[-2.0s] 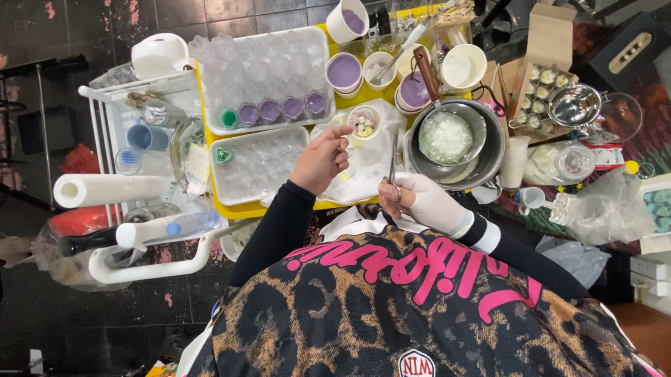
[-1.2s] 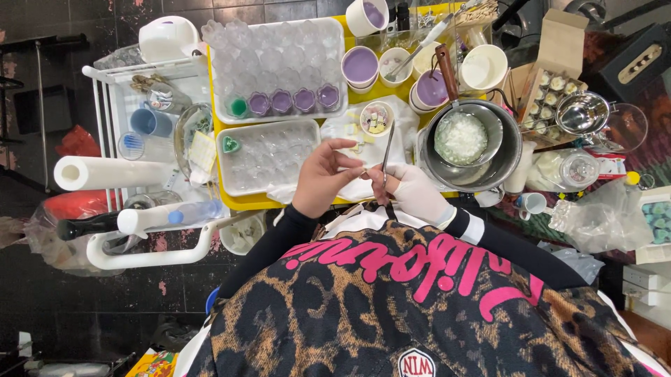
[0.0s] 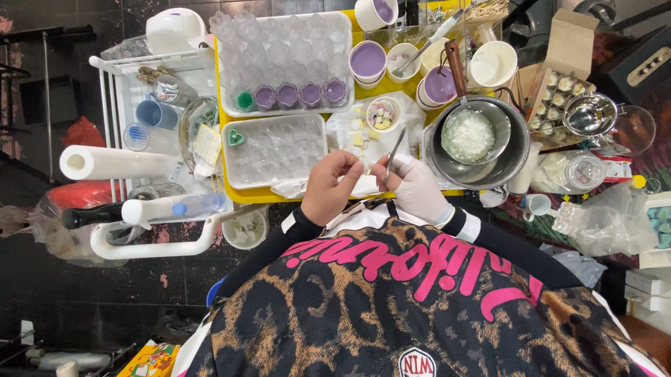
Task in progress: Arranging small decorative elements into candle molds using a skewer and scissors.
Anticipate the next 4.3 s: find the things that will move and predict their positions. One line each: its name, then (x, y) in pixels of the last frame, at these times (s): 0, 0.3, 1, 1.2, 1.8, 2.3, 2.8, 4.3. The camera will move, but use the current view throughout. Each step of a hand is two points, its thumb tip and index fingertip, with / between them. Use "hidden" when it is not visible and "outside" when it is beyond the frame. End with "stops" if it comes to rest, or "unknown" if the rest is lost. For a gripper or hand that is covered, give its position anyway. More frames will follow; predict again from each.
metal scissors: (389, 163) (381, 176) (378, 177) (379, 177) (379, 178) (377, 184) (378, 188) (392, 172)
small pale decorative piece: (364, 161) (363, 152) (371, 142) (371, 142) (370, 142) (362, 158) (363, 168) hidden
left hand: (361, 167)/(358, 169) (357, 145)/(359, 149) (367, 143)/(364, 148) (367, 144)/(363, 148) (366, 146)/(364, 149) (360, 166)/(371, 156) (361, 174)/(369, 168) (354, 158)/(354, 146)
right hand: (376, 170)/(375, 173) (372, 190)/(374, 199) (370, 195)/(369, 201) (369, 195)/(370, 201) (370, 193)/(372, 201) (371, 203)/(374, 208) (375, 205)/(385, 214) (383, 183)/(381, 191)

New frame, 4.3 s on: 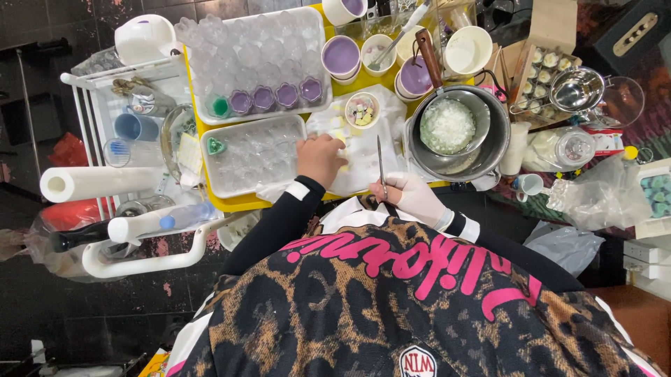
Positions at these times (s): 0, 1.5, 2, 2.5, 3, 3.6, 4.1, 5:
metal scissors: (382, 176) (384, 174) (377, 181) (375, 184) stops
small pale yellow decorative piece: hidden (351, 133) (362, 153) (361, 159) (360, 161) (359, 161) (358, 161) (351, 165)
left hand: (344, 163)/(343, 150) (349, 138)/(347, 135) (352, 149)/(345, 128) (354, 157)/(343, 128) (354, 158)/(340, 127) (352, 160)/(337, 128) (351, 161)/(336, 130) (350, 169)/(348, 138)
right hand: (374, 188)/(372, 195) (378, 184)/(372, 193) (370, 197)/(374, 200) (367, 200)/(375, 205) (368, 203)/(375, 206) (366, 201)/(361, 206) (365, 201)/(370, 209) (367, 204)/(373, 208)

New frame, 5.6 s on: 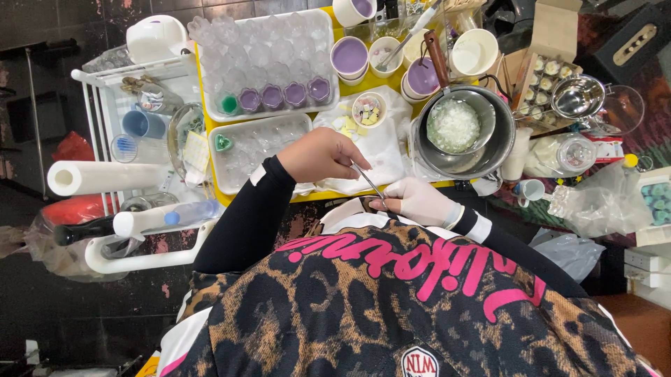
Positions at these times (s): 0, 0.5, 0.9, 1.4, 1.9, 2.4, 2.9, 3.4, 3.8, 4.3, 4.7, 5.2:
metal scissors: (373, 187) (394, 176) (383, 168) (385, 163) (393, 153) (400, 153) (383, 175) (378, 178) (379, 176) (380, 177) (382, 176) (384, 185)
small pale yellow decorative piece: (357, 166) (360, 169) (363, 170) (367, 168) (372, 165) (377, 162) (367, 143) (369, 148) (369, 148) (370, 149) (370, 148) hidden
left hand: (355, 179)/(365, 168) (358, 155)/(367, 137) (364, 175)/(369, 159) (336, 151)/(335, 162) (349, 152)/(350, 171) (372, 164)/(371, 165) (358, 147)/(359, 153) (363, 153)/(363, 158) (365, 153)/(364, 158) (364, 153)/(363, 158) (364, 153)/(363, 157) (344, 149)/(358, 137)
right hand: (373, 205)/(398, 213) (386, 191)/(384, 201) (373, 172)/(368, 173) (372, 172)/(371, 172) (378, 164)/(385, 175) (388, 160)/(397, 172) (373, 197)/(379, 201) (370, 202)/(374, 206) (371, 202)/(370, 204) (373, 199)/(370, 203) (376, 197)/(373, 202) (380, 207)/(399, 215)

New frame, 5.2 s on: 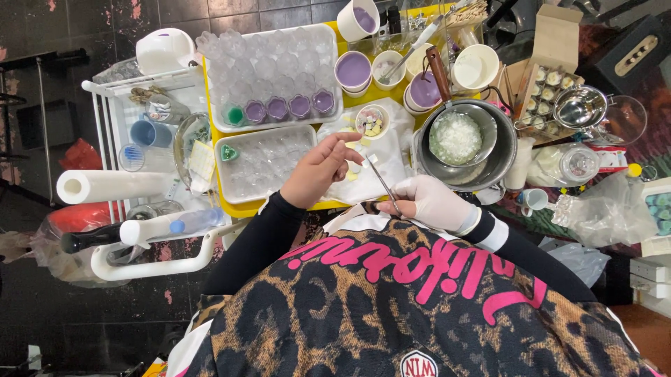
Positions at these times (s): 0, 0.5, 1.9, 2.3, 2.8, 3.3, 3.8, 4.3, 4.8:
metal scissors: (385, 186) (380, 193) (399, 180) (392, 179) (387, 173) (381, 174) (382, 174) (372, 183) (371, 184)
small white decorative piece: hidden hidden hidden hidden (356, 164) (361, 188) (366, 189) (355, 151) (359, 153)
left hand: (345, 150)/(359, 139) (366, 182)/(375, 171) (379, 124)/(379, 115) (361, 117)/(370, 103) (349, 166)/(339, 136) (361, 191)/(338, 138) (358, 182)/(361, 187) (347, 154)/(350, 159) (355, 158)/(358, 163)
right hand: (380, 208)/(399, 216) (382, 217)/(381, 217) (394, 199)/(395, 205) (385, 197)/(386, 204) (377, 187)/(377, 202) (370, 183)/(363, 187) (371, 181)/(370, 183) (366, 203)/(370, 210) (365, 205)/(364, 209)

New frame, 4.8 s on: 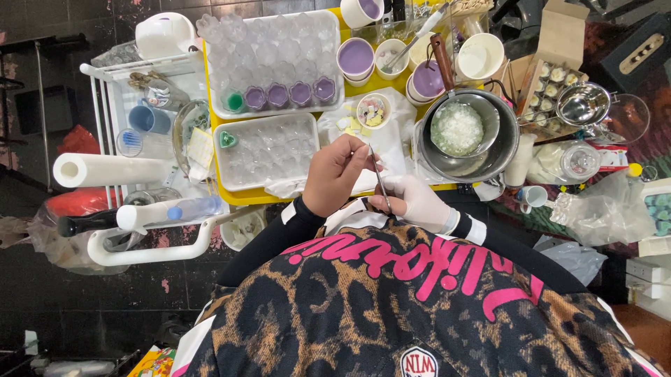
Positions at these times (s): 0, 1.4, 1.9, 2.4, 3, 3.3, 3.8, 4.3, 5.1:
metal scissors: (380, 179) (379, 179) (380, 179) (382, 185) (382, 191) (395, 184) (402, 180) stops
small white decorative piece: (368, 148) (369, 150) (369, 149) (364, 164) (367, 141) (367, 131) hidden hidden hidden
left hand: (364, 152)/(367, 158) (366, 154)/(368, 159) (365, 152)/(368, 157) (365, 175)/(371, 164) (366, 183)/(374, 177) (362, 138)/(369, 127) (380, 116)/(383, 108) (358, 133)/(353, 131) (352, 137)/(350, 135)
right hand: (373, 201)/(372, 205) (372, 200)/(366, 200) (373, 198)/(376, 205) (380, 208)/(383, 212) (385, 213)/(390, 217) (391, 204)/(406, 215) (394, 196)/(396, 206) (393, 191)/(386, 192) (390, 190)/(385, 196)

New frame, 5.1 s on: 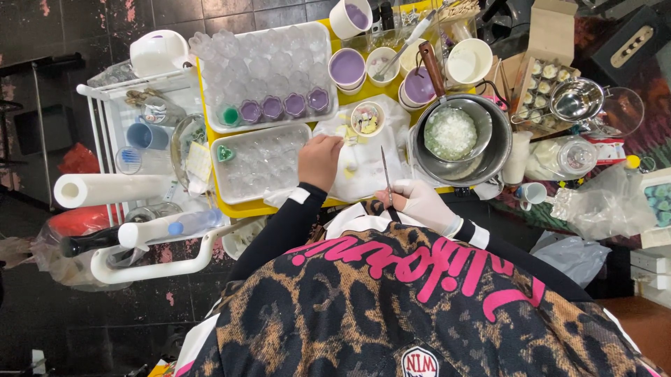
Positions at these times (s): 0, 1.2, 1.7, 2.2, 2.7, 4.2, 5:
metal scissors: (387, 181) (368, 191) (368, 191) (369, 191) (370, 187) stops
small white and purple decorative piece: hidden (356, 164) (356, 164) (355, 164) (354, 163) (362, 178) (363, 179)
left hand: (342, 144)/(339, 142) (348, 163)/(344, 171) (348, 162)/(344, 170) (348, 163)/(344, 170) (352, 166)/(348, 169) (356, 181)/(357, 146) (358, 183)/(362, 151)
right hand: (380, 194)/(375, 201) (363, 210)/(369, 213) (362, 210)/(363, 211) (364, 206)/(361, 211) (365, 206)/(361, 208) stops

